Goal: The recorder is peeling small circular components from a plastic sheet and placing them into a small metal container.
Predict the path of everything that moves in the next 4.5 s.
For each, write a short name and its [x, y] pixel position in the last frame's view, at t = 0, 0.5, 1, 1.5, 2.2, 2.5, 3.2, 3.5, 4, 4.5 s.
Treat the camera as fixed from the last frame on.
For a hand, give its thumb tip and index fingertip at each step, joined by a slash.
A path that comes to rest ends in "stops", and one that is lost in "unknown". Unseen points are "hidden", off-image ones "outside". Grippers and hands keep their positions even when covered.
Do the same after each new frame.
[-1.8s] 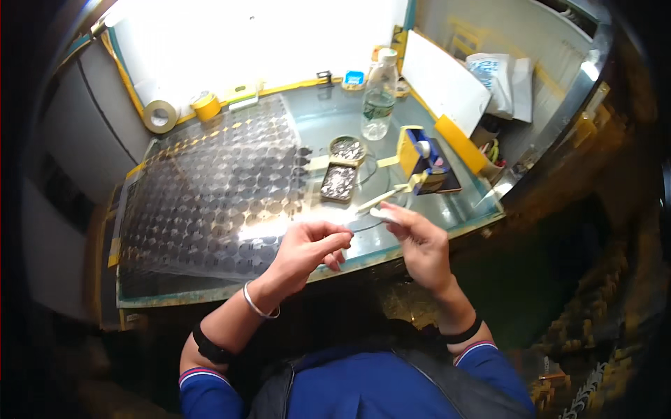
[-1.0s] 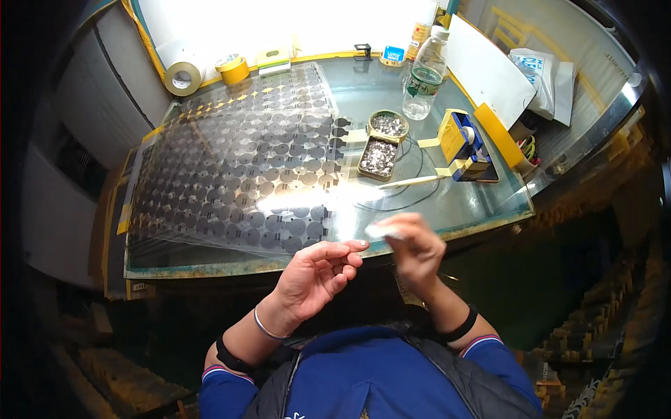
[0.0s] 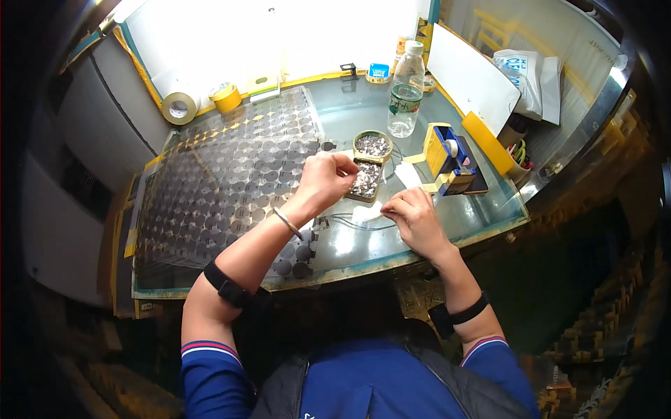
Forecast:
white craft knife: [375, 216] [382, 208] [404, 207] [391, 205] [404, 190] [387, 208] [388, 215] stops
clear sheet with solid black circles: [225, 204] [227, 211] [244, 237] [250, 217] [246, 220] [244, 220] [249, 197] [248, 211] [222, 155] [237, 141]
stack of clear sheets with black rings: hidden hidden hidden [157, 234] [157, 234] [157, 234] [157, 234] [157, 234] [157, 234] [215, 215]
left hand: [354, 175]/[354, 169] [308, 300]/[318, 261] [267, 343]/[276, 340] [190, 294]/[196, 293] [180, 304]/[191, 275] [182, 305]/[191, 274] [274, 314]/[280, 304] [258, 289]/[263, 276] [231, 180]/[237, 157] [295, 234]/[298, 208]
right hand: [390, 213]/[387, 210] [391, 210]/[384, 201] [330, 202]/[332, 183] [393, 208]/[390, 191] [412, 206]/[414, 199] [410, 209]/[407, 202] [294, 264]/[294, 257] [321, 258]/[313, 236] [354, 154]/[359, 149] [360, 170]/[364, 161]

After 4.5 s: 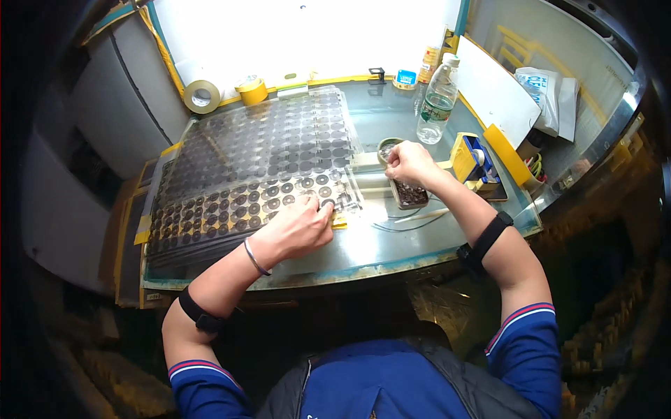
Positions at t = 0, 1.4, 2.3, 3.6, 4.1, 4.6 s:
white craft knife: [421, 216] [452, 216] [422, 276] [379, 299] [384, 296] [386, 285]
stack of clear sheets with black rings: [252, 204] [87, 181] [272, 199] [266, 199] stops
left hand: [324, 230]/[328, 205] [44, 241]/[37, 231] [328, 288]/[325, 263] [328, 280]/[332, 265] stops
right hand: [389, 172]/[392, 164] [421, 228]/[431, 221] [384, 270]/[391, 263] [356, 283]/[352, 278] [362, 285]/[359, 282] [356, 267]/[360, 263]

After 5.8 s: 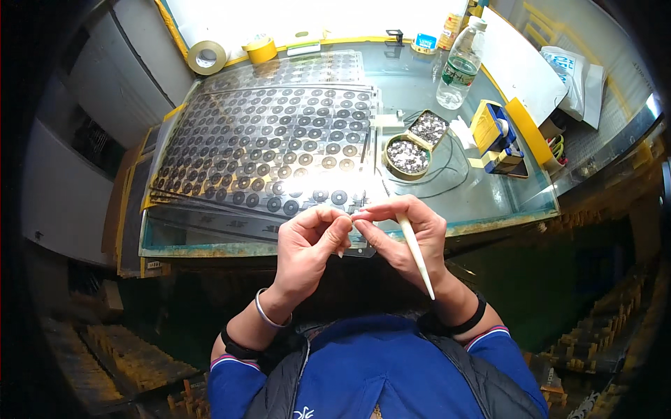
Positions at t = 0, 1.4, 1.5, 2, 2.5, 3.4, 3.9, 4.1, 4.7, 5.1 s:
white craft knife: [412, 243] [414, 250] [415, 244] [442, 228] [517, 256] [510, 251] [392, 255] [395, 253] [392, 255] [390, 261]
left hand: [345, 221]/[350, 221] [355, 225]/[365, 222] [356, 227]/[367, 224] [353, 218]/[362, 221] [390, 153]/[394, 149] [335, 254]/[328, 220] [327, 252]/[314, 224] [323, 247]/[316, 228] [326, 230]/[326, 216] [327, 245]/[330, 229]
right hand: [360, 225]/[366, 208] [367, 231]/[383, 223] [368, 230]/[386, 221] [402, 217]/[415, 206] [501, 230]/[512, 231] [519, 237]/[510, 211] [362, 243]/[357, 236] [363, 243]/[359, 236] [364, 246]/[359, 237] [363, 252]/[358, 245]

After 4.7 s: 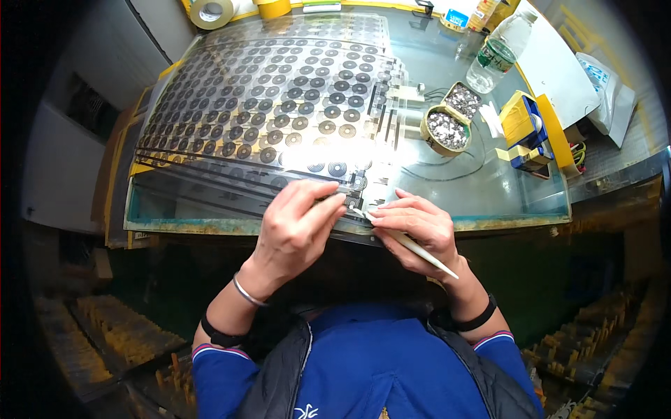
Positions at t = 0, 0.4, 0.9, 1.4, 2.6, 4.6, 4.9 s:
white craft knife: [410, 244] [407, 251] [405, 256] [420, 250] [399, 235] [439, 241] [443, 234]
left hand: [338, 209]/[339, 194] [337, 226]/[342, 208] [342, 226]/[344, 209] [341, 218]/[343, 208] [332, 207]/[341, 193] [371, 225]/[367, 227] [371, 218]/[372, 217]
right hand: [379, 231]/[376, 221] [377, 237]/[374, 230] [379, 239]/[375, 233] [377, 220]/[379, 212] [373, 210]/[370, 198] [383, 227]/[392, 206] [389, 221]/[400, 206]

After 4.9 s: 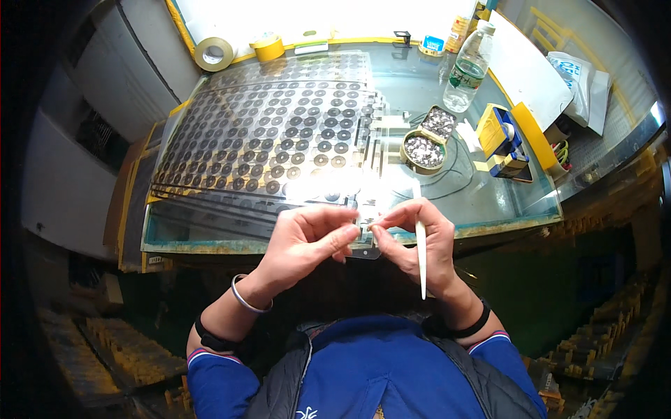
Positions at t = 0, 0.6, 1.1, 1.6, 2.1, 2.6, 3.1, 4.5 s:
white craft knife: [421, 241] [425, 245] [421, 249] [424, 248] [446, 230] [529, 258] [545, 257] [417, 268]
left hand: [356, 232]/[358, 232] [370, 233]/[373, 221] [369, 232]/[374, 226] [368, 230]/[374, 228] [363, 219]/[371, 226] [426, 135]/[413, 146] [408, 139]/[420, 138] [350, 263]/[350, 236]
right hand: [373, 234]/[382, 220] [380, 231]/[400, 223] [376, 235]/[396, 233] [380, 237]/[406, 237] [406, 217]/[426, 210] [515, 233]/[524, 238] [547, 237]/[552, 242] [385, 259]/[379, 252]

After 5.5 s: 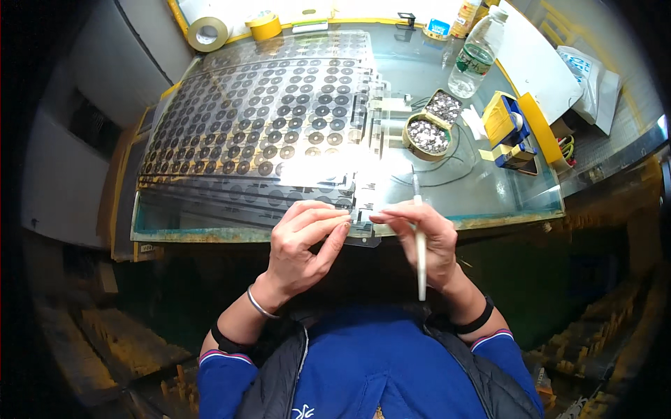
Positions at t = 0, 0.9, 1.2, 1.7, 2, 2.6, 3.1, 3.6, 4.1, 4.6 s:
small white wipe: [473, 123] [473, 123] [473, 123] [473, 123] [473, 123] [446, 148] [407, 185] [360, 224] [394, 241] [482, 166]
white craft knife: [420, 239] [460, 153] [444, 185] [423, 229] [462, 178] [454, 159] stops
left hand: [343, 227]/[348, 219] [343, 236]/[346, 229] [366, 218]/[373, 202] [373, 197]/[382, 197] [356, 215]/[366, 213] [353, 233]/[362, 228] [353, 221]/[365, 213] [355, 222]/[354, 207] [359, 234]/[362, 217] [385, 205]/[381, 193]
right hand: [381, 228]/[383, 212] [440, 139]/[447, 134] [409, 171]/[416, 159] [392, 210]/[390, 198] [449, 174]/[445, 150] [465, 127]/[463, 125] [420, 180]/[410, 174] [384, 233]/[369, 212] [399, 232]/[393, 229] [481, 177]/[479, 149]

